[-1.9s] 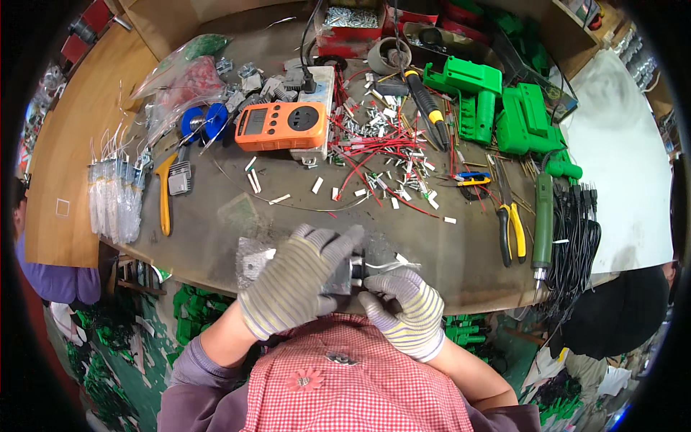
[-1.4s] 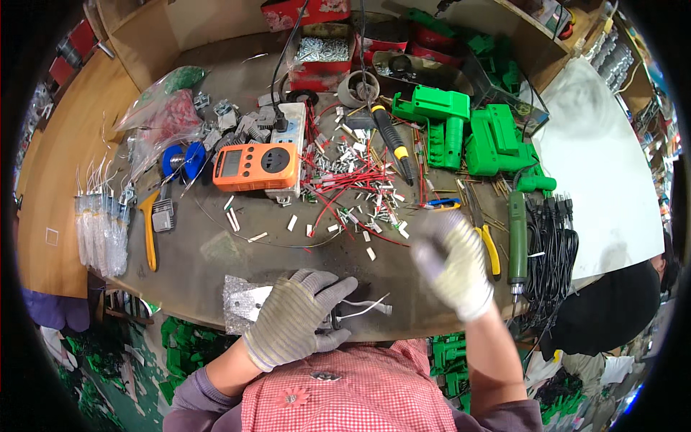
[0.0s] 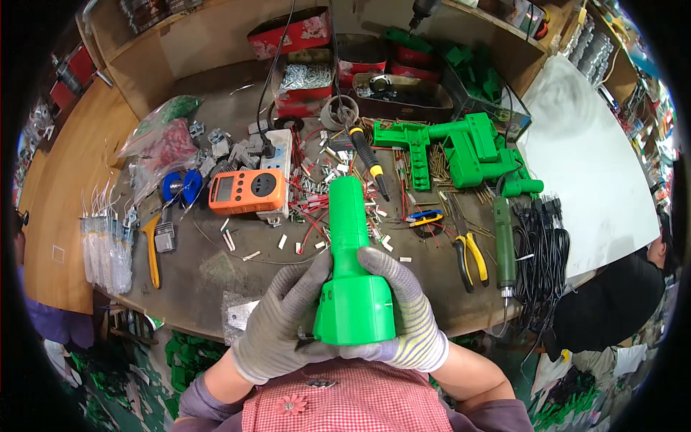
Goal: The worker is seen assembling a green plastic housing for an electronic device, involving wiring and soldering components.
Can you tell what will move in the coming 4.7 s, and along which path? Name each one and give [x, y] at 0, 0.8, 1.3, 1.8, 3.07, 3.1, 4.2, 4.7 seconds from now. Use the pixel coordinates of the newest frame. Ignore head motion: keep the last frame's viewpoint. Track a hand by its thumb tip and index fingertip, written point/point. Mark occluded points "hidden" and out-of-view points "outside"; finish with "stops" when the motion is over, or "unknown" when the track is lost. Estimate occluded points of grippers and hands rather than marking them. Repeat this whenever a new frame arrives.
green plastic housing half: [343, 289] [240, 265] [310, 272] [310, 276] [322, 271] [322, 271] [332, 275] [339, 307]
green plastic housing half: [373, 297] [408, 189] stops
left hand: [356, 348]/[329, 258] [223, 306]/[240, 250] [288, 306]/[265, 258] [285, 303]/[261, 250] [300, 313]/[287, 253] [298, 311]/[283, 251] [300, 314]/[280, 269] [329, 321]/[325, 244]
right hand: [340, 367]/[363, 254] [484, 222]/[481, 210] [481, 218]/[474, 201] [396, 265]/[377, 251] [351, 302]/[352, 285] [352, 301]/[353, 284] [370, 278]/[373, 261] [398, 316]/[381, 299]

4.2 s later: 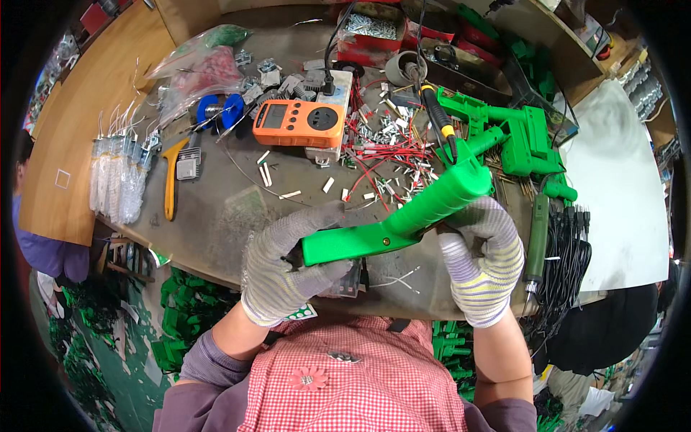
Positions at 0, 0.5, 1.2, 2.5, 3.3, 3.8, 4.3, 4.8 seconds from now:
black plastic ring: [363, 276] [365, 278] [367, 279] [363, 279] [359, 282] [346, 277] stops
bubble-wrapped metal heating element: [337, 284] [337, 284] [301, 264] [307, 265] [299, 269] [307, 263] stops
green plastic housing half: [397, 227] [392, 265] [450, 253] [445, 259] [390, 267] [378, 266] [388, 270] [384, 269]
dark green electric screwdriver: [538, 241] [538, 241] [538, 241] [538, 241] [538, 241] [538, 241] [557, 250] [501, 263]
left hand: [344, 266]/[334, 212] [383, 278]/[388, 194] [340, 302]/[358, 230] [357, 311]/[376, 225] [355, 315]/[368, 226] [353, 310]/[384, 219] [361, 308]/[396, 221] [359, 308]/[395, 222]
right hand: [436, 238]/[445, 221] [445, 286]/[433, 264] [367, 308]/[364, 249] [468, 288]/[462, 257] [425, 289]/[411, 274] [429, 286]/[422, 255] [565, 261]/[555, 228] [550, 251]/[532, 232]

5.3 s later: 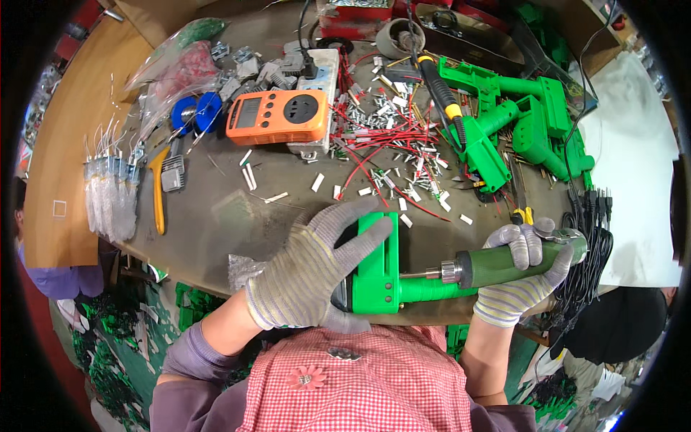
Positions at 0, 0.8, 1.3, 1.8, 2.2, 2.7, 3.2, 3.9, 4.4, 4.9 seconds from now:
bubble-wrapped metal heating element: [281, 281] [279, 284] [282, 285] [281, 285] [280, 285] [280, 284] [296, 299] [260, 295] stops
green plastic housing half: [382, 275] [385, 272] [378, 267] [380, 266] [385, 266] [383, 266] [375, 277] [382, 296] [386, 300] [395, 315]
dark green electric screwdriver: [513, 262] [507, 247] [519, 273] [509, 281] [510, 287] [571, 230] [561, 223] stops
indicator light with red wire: hidden hidden hidden hidden hidden hidden hidden [466, 220] [422, 276] [421, 302]
left hand: [359, 321]/[387, 227] [355, 314]/[340, 269] [351, 312]/[341, 262] [352, 311]/[339, 263] [357, 310]/[343, 261] [352, 312]/[339, 263] [314, 312]/[317, 261] [342, 153]/[342, 150] [358, 167]/[357, 152] [373, 245]/[371, 229]
right hand: [573, 248]/[553, 224] [557, 231]/[546, 220] [571, 256]/[556, 241] [564, 269]/[546, 262] [563, 275]/[548, 272] [578, 229]/[583, 202] [477, 210]/[476, 188] [475, 224]/[470, 205] [393, 295]/[392, 280] [399, 295]/[398, 287]

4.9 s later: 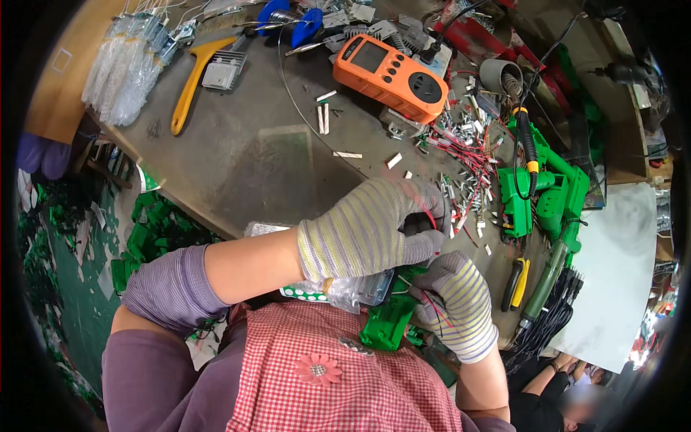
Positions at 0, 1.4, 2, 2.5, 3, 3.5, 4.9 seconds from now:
black plastic ring: [390, 287] hidden hidden hidden hidden hidden [422, 312]
green plastic housing half: [395, 311] [393, 315] [388, 322] [388, 326] [388, 325] [393, 301] [423, 303]
indicator light with red wire: [435, 308] [470, 307] [430, 321] [427, 328] [422, 315] hidden [444, 275]
indicator light with red wire: [426, 214] [426, 282] [420, 269] [418, 275] [421, 271] [373, 228] hidden
left hand: [437, 244]/[434, 227] [417, 296]/[429, 278] [418, 286]/[424, 270] [418, 291]/[424, 274] [422, 290]/[427, 274] [404, 268]/[410, 252] [367, 299]/[396, 271]
right hand: [415, 295]/[418, 287] [433, 309]/[443, 298] [411, 305]/[417, 298] [413, 310]/[421, 299] [411, 306]/[424, 299] [406, 289]/[419, 283] [419, 319]/[422, 274]

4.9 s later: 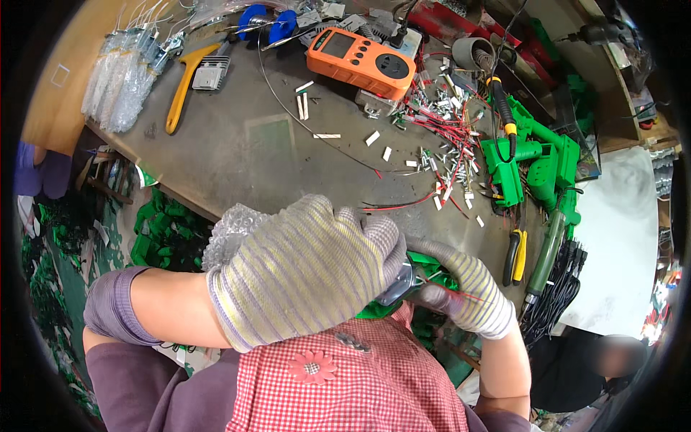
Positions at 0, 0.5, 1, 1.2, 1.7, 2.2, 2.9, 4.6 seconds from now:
black plastic ring: [411, 280] [411, 280] [370, 245] hidden hidden hidden hidden hidden
bubble-wrapped metal heating element: [308, 257] [306, 256] [310, 227] [275, 213] stops
green plastic housing half: [416, 275] [417, 270] [401, 264] [399, 269] [400, 271] [391, 279] stops
indicator light with red wire: [459, 293] [459, 293] [459, 293] [459, 293] [459, 293] [434, 249] [436, 257] [417, 232]
indicator light with red wire: hidden [427, 216] [427, 216] [427, 216] [409, 213] [423, 220] [396, 250] [411, 223]
left hand: [354, 270]/[381, 240] [351, 276]/[378, 246] [350, 261]/[372, 208] [399, 250]/[400, 223] [396, 237]/[388, 227] [405, 250]/[401, 231] [387, 255]/[392, 239] [399, 227]/[400, 220]
right hand: [413, 294]/[412, 247] [411, 281]/[410, 254] [434, 264]/[470, 228] [431, 262]/[450, 248] [423, 254]/[440, 246] [430, 256]/[443, 254] [427, 261]/[442, 256] [400, 249]/[413, 239]

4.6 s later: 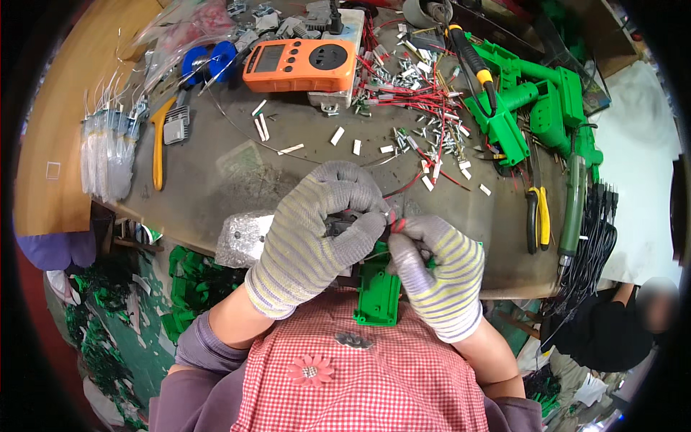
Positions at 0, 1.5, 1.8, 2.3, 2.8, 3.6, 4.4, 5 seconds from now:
indicator light with red wire: [398, 226] hidden hidden hidden hidden hidden [403, 248] [400, 243]
indicator light with red wire: [392, 216] hidden hidden hidden hidden hidden [404, 250] [398, 245]
small white insulating sleeve: [337, 136] [337, 136] [337, 136] [337, 136] [337, 136] [337, 136] [398, 178] [454, 222]
left hand: [377, 225]/[379, 217] [384, 260]/[380, 250] [392, 258]/[384, 248] [392, 256]/[386, 244] [393, 260]/[387, 247] [392, 262]/[384, 248] [396, 261]/[384, 251] [390, 259]/[383, 244]
right hand: [391, 245]/[401, 232] [411, 263]/[412, 234] [415, 261]/[406, 245] [427, 263]/[419, 244] [420, 253]/[428, 236] [415, 256]/[422, 245] [350, 129]/[352, 126] [455, 228]/[456, 203]

